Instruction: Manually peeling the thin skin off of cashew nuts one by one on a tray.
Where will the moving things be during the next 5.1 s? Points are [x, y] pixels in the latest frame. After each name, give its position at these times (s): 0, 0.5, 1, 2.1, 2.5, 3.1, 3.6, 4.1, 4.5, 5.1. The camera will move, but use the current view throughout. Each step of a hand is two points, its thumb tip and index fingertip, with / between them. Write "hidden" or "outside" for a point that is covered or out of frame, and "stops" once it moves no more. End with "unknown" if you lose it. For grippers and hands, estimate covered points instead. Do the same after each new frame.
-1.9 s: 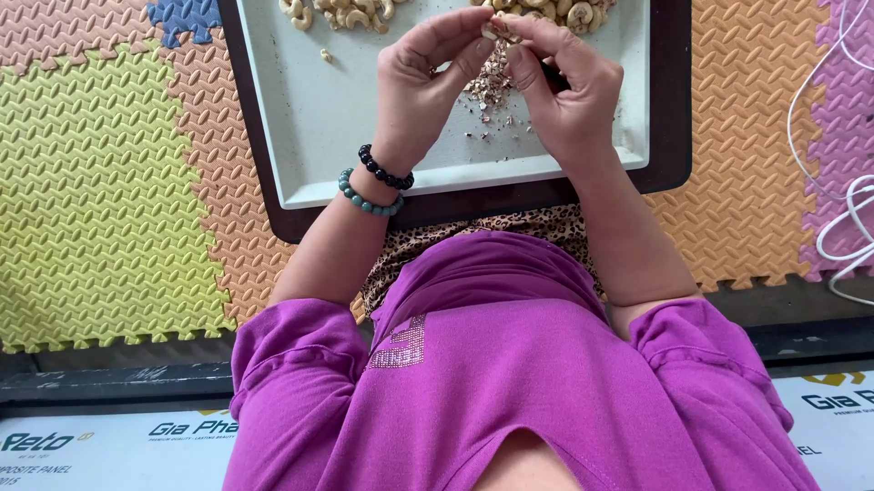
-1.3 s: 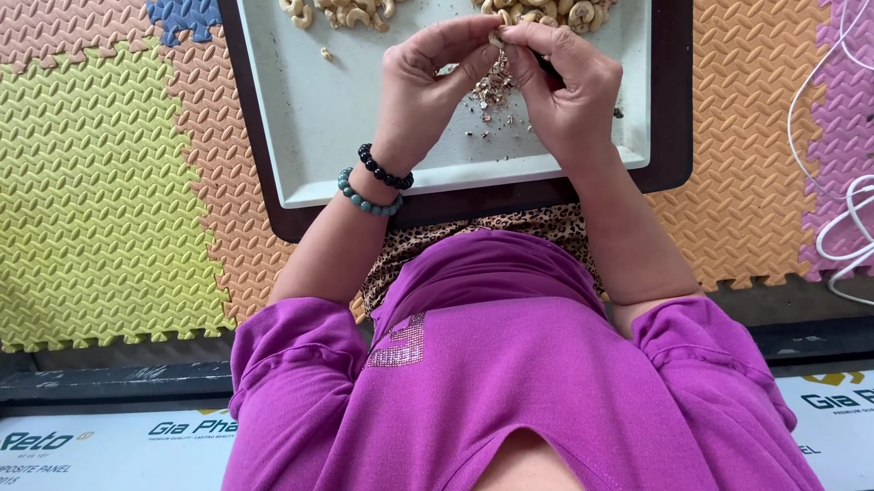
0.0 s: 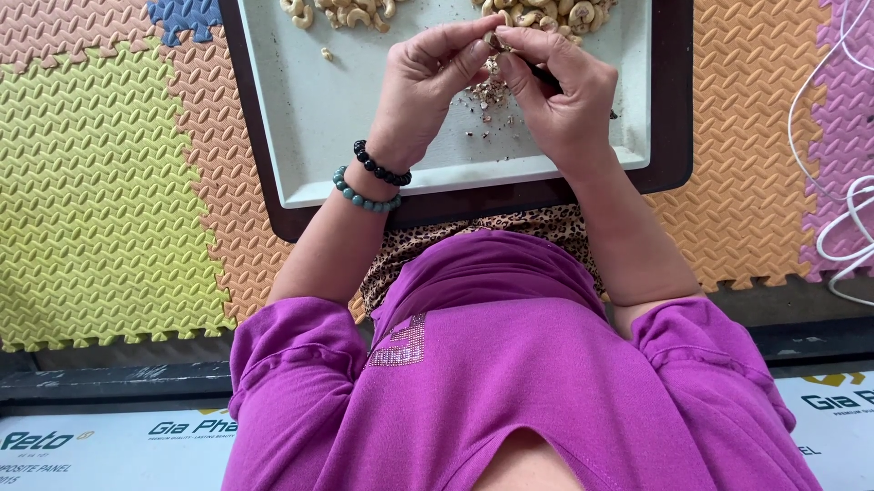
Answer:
small black-handled peeling knife: [548, 78] [546, 75] [556, 75] [545, 75] [552, 75] [546, 73] [575, 66] [573, 69] [574, 67] [552, 75]
cashew nut: [493, 40] [493, 39] [497, 33] [495, 38] [492, 29] [493, 35] [382, 37] hidden hidden hidden
left hand: [486, 54]/[494, 24] [488, 56]/[493, 24] [489, 57]/[492, 22] [494, 60]/[491, 34] [482, 49]/[488, 12] [491, 60]/[489, 22] [426, 7]/outside [479, 25]/[483, 9] [493, 28]/[499, 3] [487, 37]/[491, 9]
right hand: [498, 59]/[503, 34] [499, 51]/[502, 34] [504, 51]/[512, 19] [499, 55]/[504, 28] [503, 51]/[510, 21] [500, 55]/[505, 25] [539, 27]/[541, 4] [538, 30]/[539, 7] [533, 32]/[541, 5] [507, 56]/[506, 26]

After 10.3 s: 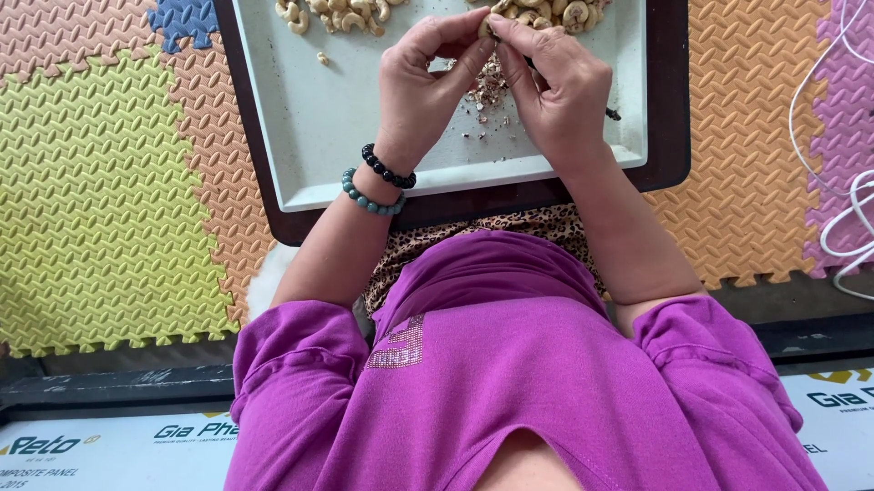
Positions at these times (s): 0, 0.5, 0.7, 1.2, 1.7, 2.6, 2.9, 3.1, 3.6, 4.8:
cashew nut: [486, 29] [488, 31] [486, 29] [483, 31] [484, 32] [493, 29] [487, 31] [485, 28] [489, 27] [492, 52]
left hand: [491, 51]/[486, 19] [492, 55]/[487, 24] [489, 53]/[487, 19] [480, 54]/outside [480, 59]/outside [483, 50]/[479, 2] [484, 52]/[488, 9] [487, 51]/[484, 8] [491, 58]/outside [495, 83]/[486, 24]
right hand: [495, 46]/[494, 20] [501, 38]/[495, 20] [499, 47]/[495, 20] [500, 48]/[502, 19] [496, 49]/[489, 28] [507, 47]/[503, 20] [497, 51]/[495, 27] [498, 52]/[494, 26] [504, 46]/[500, 25] [496, 67]/[500, 33]

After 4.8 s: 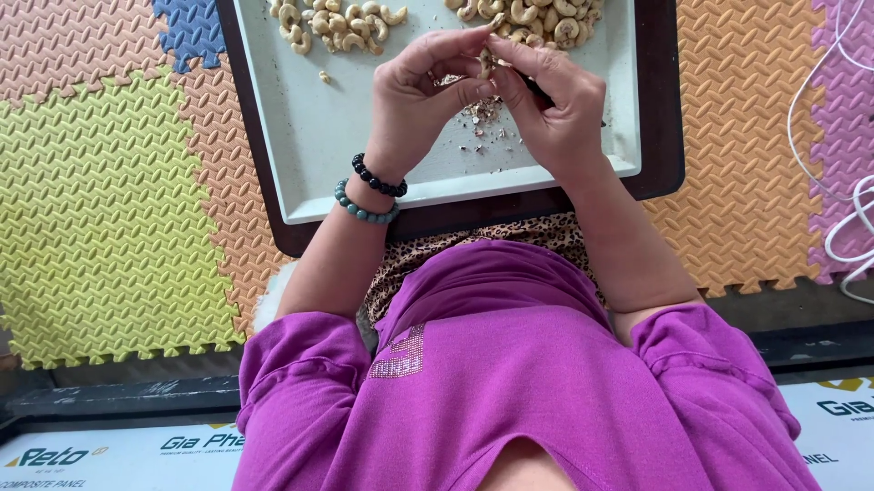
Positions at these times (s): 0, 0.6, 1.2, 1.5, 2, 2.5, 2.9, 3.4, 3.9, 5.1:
left hand: [490, 91]/[480, 35] [487, 86]/[476, 34] [488, 90]/[481, 45] [480, 84]/[474, 33] [482, 86]/[479, 41] [485, 86]/[474, 34] [487, 86]/[477, 40] [487, 92]/[479, 53] [482, 80]/[470, 49] [479, 71]/[483, 24]

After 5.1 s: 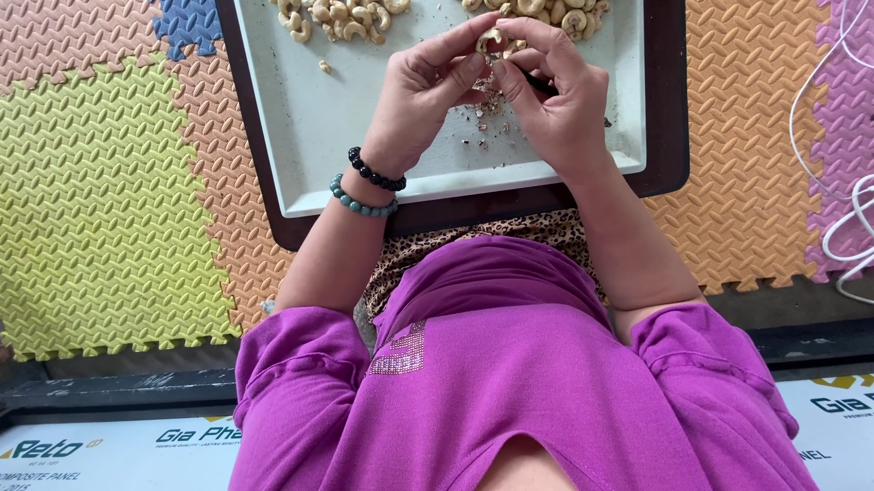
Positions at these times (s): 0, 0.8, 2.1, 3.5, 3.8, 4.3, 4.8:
left hand: [482, 66]/[487, 17] [483, 70]/[487, 25] [489, 74]/[486, 38] [476, 51]/[481, 36] [476, 48]/[479, 25] [478, 55]/[480, 33] [479, 64]/[482, 39]
right hand: [493, 68]/[507, 23] [490, 72]/[503, 30] [493, 55]/[489, 33] [497, 41]/[502, 11] [493, 51]/[505, 8] [494, 54]/[492, 36] [491, 64]/[495, 28]

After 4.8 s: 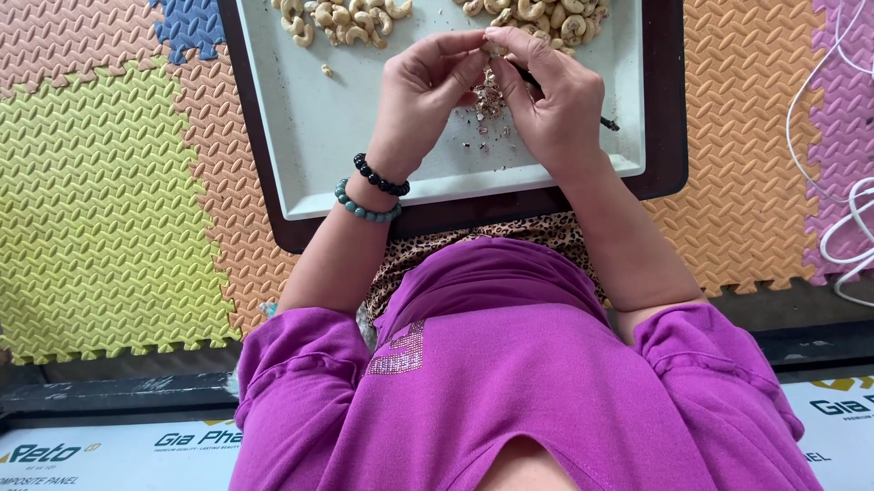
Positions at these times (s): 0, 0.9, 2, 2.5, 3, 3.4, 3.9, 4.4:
small black-handled peeling knife: [535, 83] [551, 89] [553, 91] [547, 86] [545, 87] [535, 84] [538, 85] [548, 87]
left hand: [480, 65]/[482, 42] [471, 57]/[479, 36] [465, 55]/[482, 40] [472, 59]/[481, 41] [467, 57]/[483, 28] [480, 65]/[486, 36] [476, 62]/[483, 32] [470, 57]/[483, 34]

